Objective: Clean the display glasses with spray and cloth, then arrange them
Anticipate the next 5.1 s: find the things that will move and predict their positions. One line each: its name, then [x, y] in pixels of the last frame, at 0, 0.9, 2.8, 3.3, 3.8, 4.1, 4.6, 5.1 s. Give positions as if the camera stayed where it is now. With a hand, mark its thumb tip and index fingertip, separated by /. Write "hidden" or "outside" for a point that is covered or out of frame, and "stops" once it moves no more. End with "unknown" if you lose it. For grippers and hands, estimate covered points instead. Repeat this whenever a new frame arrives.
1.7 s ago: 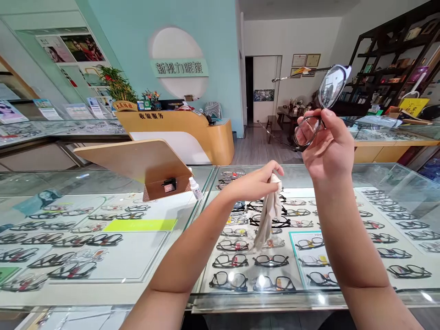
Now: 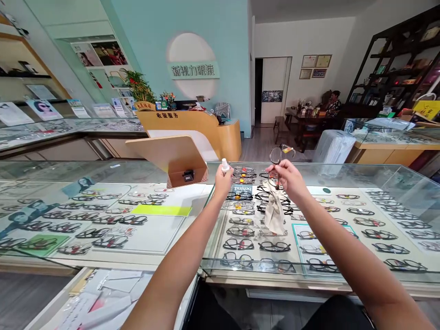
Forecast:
dark round-framed glasses: [276, 166] [267, 185] [297, 165] [296, 165] [294, 166] [294, 167] [290, 170] [288, 140]
beige cleaning cloth: [274, 211] [274, 211] [274, 211] [274, 211] [279, 204] [278, 199] [277, 190] [273, 168]
small white spray bottle: [225, 167] [252, 184] [207, 174] stops
left hand: [234, 165]/[232, 169] [257, 177]/[253, 185] [209, 173]/[199, 166] [265, 191]/[258, 199] [282, 225]/[264, 222] unknown
right hand: [275, 165]/[281, 169] [264, 186]/[269, 191] [298, 163]/[303, 168] [298, 163]/[302, 168] [296, 165]/[299, 169] [295, 166]/[297, 170] [292, 168]/[295, 173] [289, 136]/[292, 144]

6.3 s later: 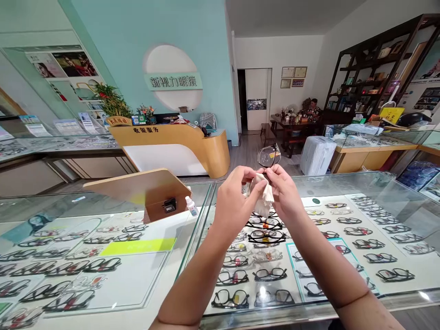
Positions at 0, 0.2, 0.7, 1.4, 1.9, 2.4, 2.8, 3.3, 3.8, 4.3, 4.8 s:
dark round-framed glasses: [267, 167] [267, 167] [273, 162] [260, 155] [261, 154] [263, 155] [263, 155] [258, 161] [254, 168] [252, 169] [250, 171]
beige cleaning cloth: [261, 192] [262, 198] [270, 186] [260, 170] [261, 171] [261, 175] [257, 170] [243, 161] stops
left hand: [263, 180]/[256, 178] [271, 181]/[256, 177] [284, 180]/[275, 180] [258, 155]/[264, 163] [271, 164]/[267, 163] [262, 158]/[267, 166] [264, 159]/[264, 160] [237, 149]/[241, 167] [256, 162]/[250, 159] [244, 151]/[246, 163] [244, 150]/[245, 161]
right hand: [267, 168]/[271, 175] [268, 167]/[271, 175] [277, 162]/[277, 169] [262, 153]/[264, 164] [265, 152]/[266, 160] [265, 152]/[266, 161] [263, 155]/[264, 163] [261, 156]/[261, 167] [255, 163]/[258, 173] [251, 163]/[252, 174] [250, 164]/[249, 176]

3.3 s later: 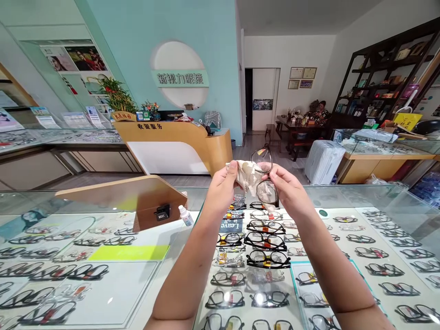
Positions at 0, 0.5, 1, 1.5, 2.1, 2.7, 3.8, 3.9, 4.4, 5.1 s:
dark round-framed glasses: [265, 176] [259, 183] [257, 185] [255, 188] [252, 190] [267, 176] [255, 160] [252, 159] [259, 159] [258, 160]
beige cleaning cloth: [247, 176] [252, 173] [250, 177] [249, 176] [246, 175] [224, 186] [214, 180] [213, 180] [220, 182] [220, 180]
left hand: [241, 160]/[244, 180] [263, 178]/[255, 171] [249, 163]/[250, 176] [249, 162]/[249, 174] [249, 162]/[247, 173] [226, 154]/[221, 174] [250, 173]/[221, 145] [248, 170]/[217, 146] [250, 171]/[227, 150] [249, 170]/[229, 154]
right hand: [269, 171]/[269, 183] [261, 179]/[264, 189] [257, 180]/[256, 190] [255, 181]/[253, 192] [252, 184]/[248, 195] [272, 169]/[270, 182] [276, 180]/[286, 156] [272, 181]/[285, 153] [277, 173]/[290, 152] [275, 173]/[286, 156]

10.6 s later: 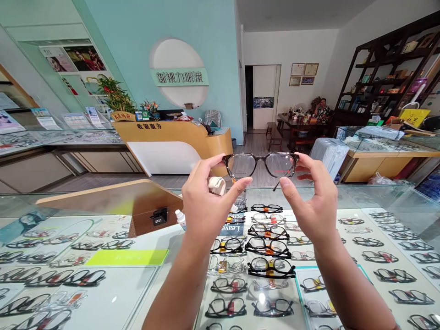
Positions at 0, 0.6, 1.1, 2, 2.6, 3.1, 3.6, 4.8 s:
dark round-framed glasses: [261, 163] [260, 164] [264, 168] [264, 170] [265, 169] [285, 176] [283, 207] [219, 249]
beige cleaning cloth: [217, 186] [221, 185] [223, 187] [222, 192] [237, 209] [253, 243] [217, 242] [197, 253]
left hand: [252, 175]/[227, 158] [253, 175]/[229, 153] [255, 177]/[225, 152] [262, 182]/[230, 157] [252, 178]/[234, 156] [262, 177]/[271, 196] [222, 186]/[232, 186] [202, 212]/[209, 214]
right hand: [282, 179]/[292, 156] [279, 183]/[296, 155] [306, 169]/[299, 162] [302, 161]/[295, 163] [299, 168]/[290, 165] [278, 195]/[278, 189] [277, 213]/[277, 213] [226, 239]/[232, 239]

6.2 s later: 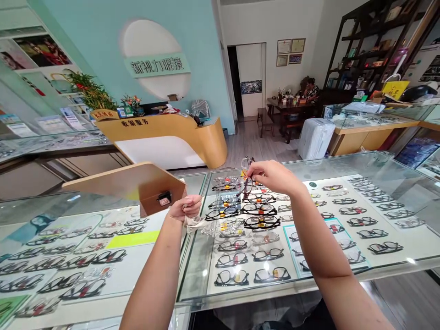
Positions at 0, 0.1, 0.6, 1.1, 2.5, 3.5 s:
beige cleaning cloth: [195, 221] [197, 220] [226, 192] [214, 201] [233, 187] [209, 239]
clear-framed glasses with yellow tag: [246, 178] [249, 176] [246, 167] [239, 170] [263, 155] [256, 153]
left hand: [193, 201]/[188, 205] [205, 194]/[195, 200] [248, 161]/[241, 165] [239, 171]/[237, 167] [252, 177]/[257, 167] [227, 200]/[215, 181]
right hand: [256, 176]/[247, 180] [258, 174]/[249, 177] [252, 167]/[247, 172] [242, 176]/[239, 179] [267, 152]/[271, 157] [261, 149]/[257, 155]

